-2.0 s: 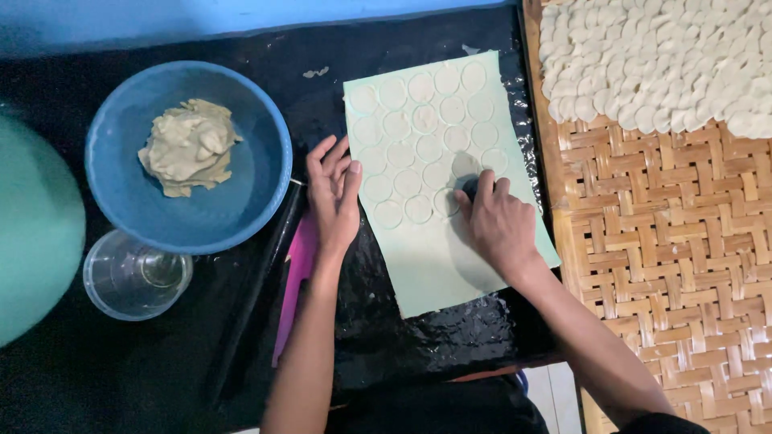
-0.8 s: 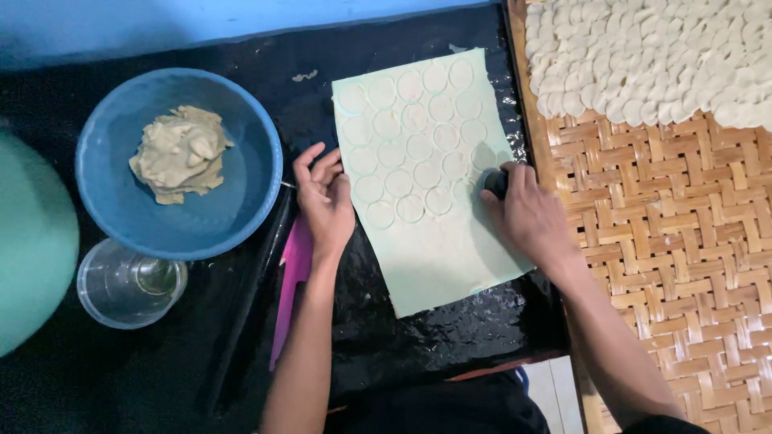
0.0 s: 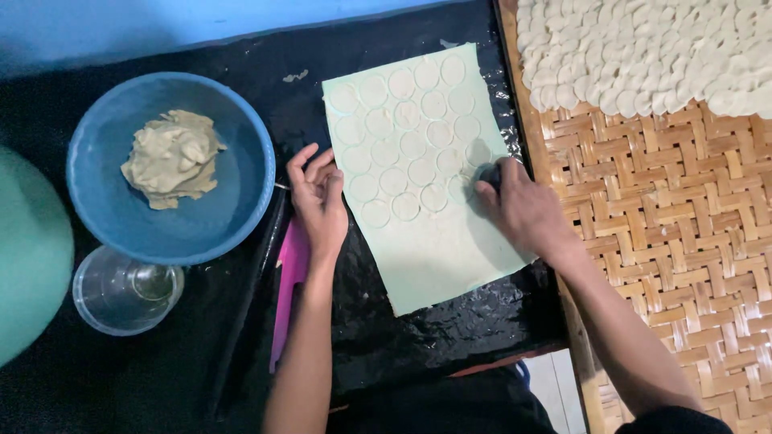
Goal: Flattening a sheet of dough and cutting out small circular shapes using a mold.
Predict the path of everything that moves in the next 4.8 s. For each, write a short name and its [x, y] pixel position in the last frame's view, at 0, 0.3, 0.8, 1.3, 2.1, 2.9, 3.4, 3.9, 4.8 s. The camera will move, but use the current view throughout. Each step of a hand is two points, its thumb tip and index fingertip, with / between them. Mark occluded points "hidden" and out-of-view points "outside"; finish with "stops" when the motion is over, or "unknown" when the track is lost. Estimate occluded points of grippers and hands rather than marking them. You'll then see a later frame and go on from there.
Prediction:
small black round cutting mold: [489, 176] [483, 293] [432, 242] [370, 210] [398, 201] [399, 204] [400, 199] [433, 198] [431, 199]
flattened dough sheet in pale green plastic: [426, 175] [426, 175] [419, 147] stops
right hand: [480, 184]/[504, 173] [478, 295]/[488, 280] [421, 253]/[442, 227] [358, 227]/[380, 198] [385, 215]/[407, 188] [388, 219]/[407, 188] [395, 209]/[420, 190] [425, 215]/[443, 183] [417, 214]/[436, 190]

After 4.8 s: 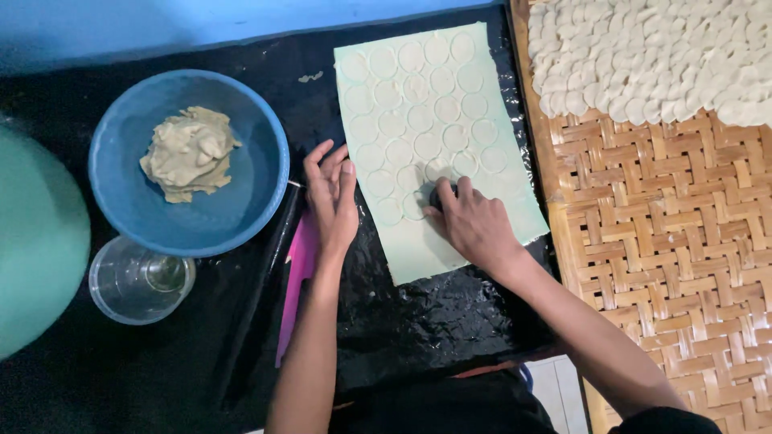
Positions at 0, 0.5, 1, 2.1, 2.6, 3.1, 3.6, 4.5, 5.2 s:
small black round cutting mold: [440, 197] [443, 190] [472, 191] [468, 191] [507, 188] [498, 185] [498, 184] [495, 259] [390, 219]
right hand: [427, 211]/[446, 188] [438, 199]/[459, 178] [463, 208]/[483, 177] [460, 200]/[483, 183] [495, 201]/[520, 175] [489, 190]/[515, 177] [483, 193]/[509, 181] [490, 268]/[502, 253] [382, 237]/[398, 202]

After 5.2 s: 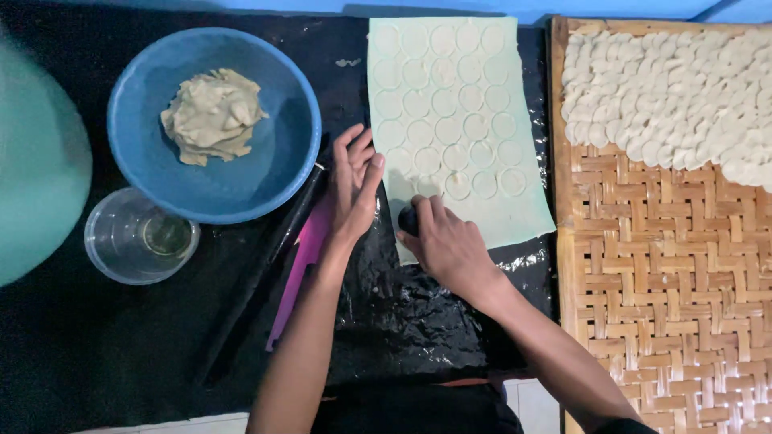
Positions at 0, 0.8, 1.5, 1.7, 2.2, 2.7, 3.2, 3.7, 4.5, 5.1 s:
small black round cutting mold: [409, 219] [406, 219] [447, 214] [434, 235] [412, 245] [411, 247] [449, 221] [438, 217] [439, 215] [482, 213]
right hand: [399, 236]/[419, 204] [394, 230]/[415, 203] [436, 224]/[459, 199] [424, 251]/[440, 217] [398, 262]/[424, 237] [400, 262]/[424, 230] [435, 234]/[461, 210] [425, 228]/[449, 208] [427, 231]/[450, 203] [472, 226]/[493, 200]

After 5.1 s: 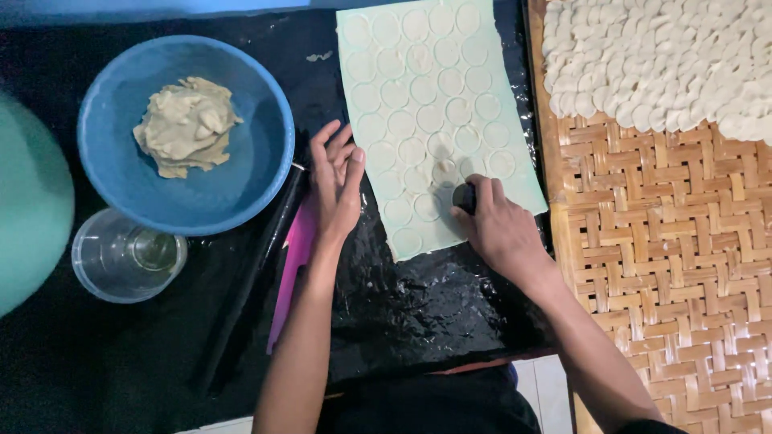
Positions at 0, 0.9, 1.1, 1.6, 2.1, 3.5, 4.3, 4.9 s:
small black round cutting mold: [464, 197] [451, 199] [451, 198] [451, 197] [491, 195] [482, 194] [513, 191] [503, 186]
right hand: [455, 210]/[475, 183] [441, 211]/[458, 189] [440, 209]/[462, 184] [439, 210]/[459, 185] [481, 208]/[506, 180] [467, 203]/[494, 189] [503, 205]/[527, 180] [493, 194]/[519, 184]

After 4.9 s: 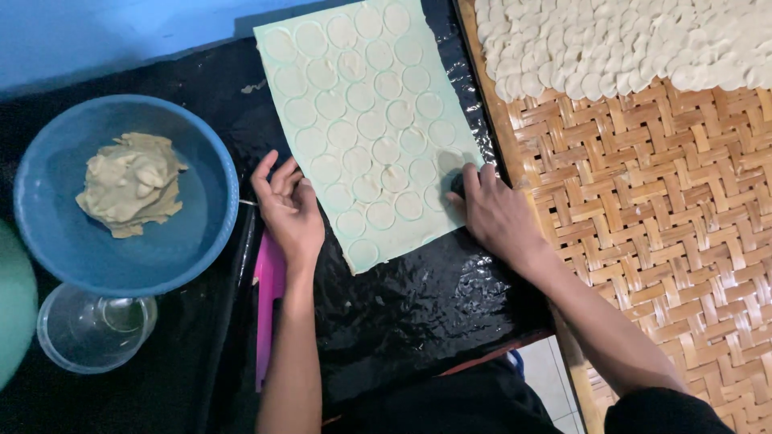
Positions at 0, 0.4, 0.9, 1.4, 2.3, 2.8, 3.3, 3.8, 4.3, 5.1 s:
small black round cutting mold: [461, 184] [461, 187] [493, 171] [392, 241] [390, 243] [391, 242] [423, 237] [429, 206] [416, 211] [417, 209]
flattened dough sheet in pale green plastic: [370, 128] [370, 128] [370, 128] [370, 128] [370, 128] [370, 128] [378, 125] [375, 108] stops
right hand: [452, 194]/[477, 179] [452, 194]/[476, 178] [479, 179]/[505, 162] [384, 260]/[401, 223] [384, 258]/[400, 224] [383, 257]/[403, 226] [414, 244]/[437, 222] [418, 215]/[440, 185] [406, 224]/[427, 194] [410, 220]/[434, 191]

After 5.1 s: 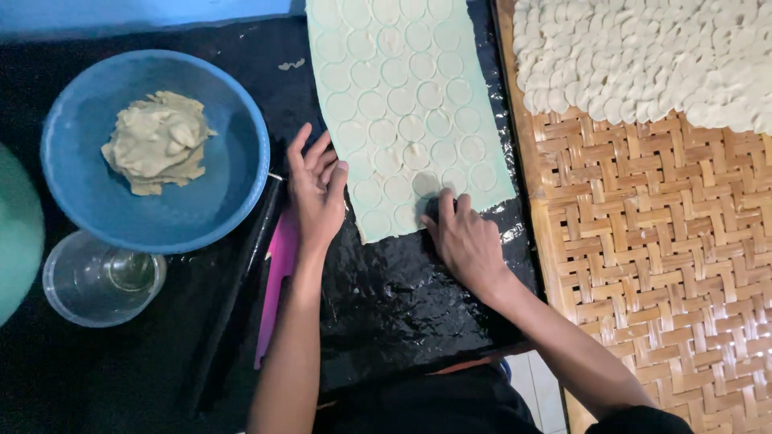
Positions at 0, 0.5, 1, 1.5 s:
small black round cutting mold: [433, 209] [489, 197] [473, 196] [467, 196]
right hand: [425, 217]/[452, 192] [476, 206]/[502, 180] [460, 205]/[485, 183] [457, 205]/[484, 183]

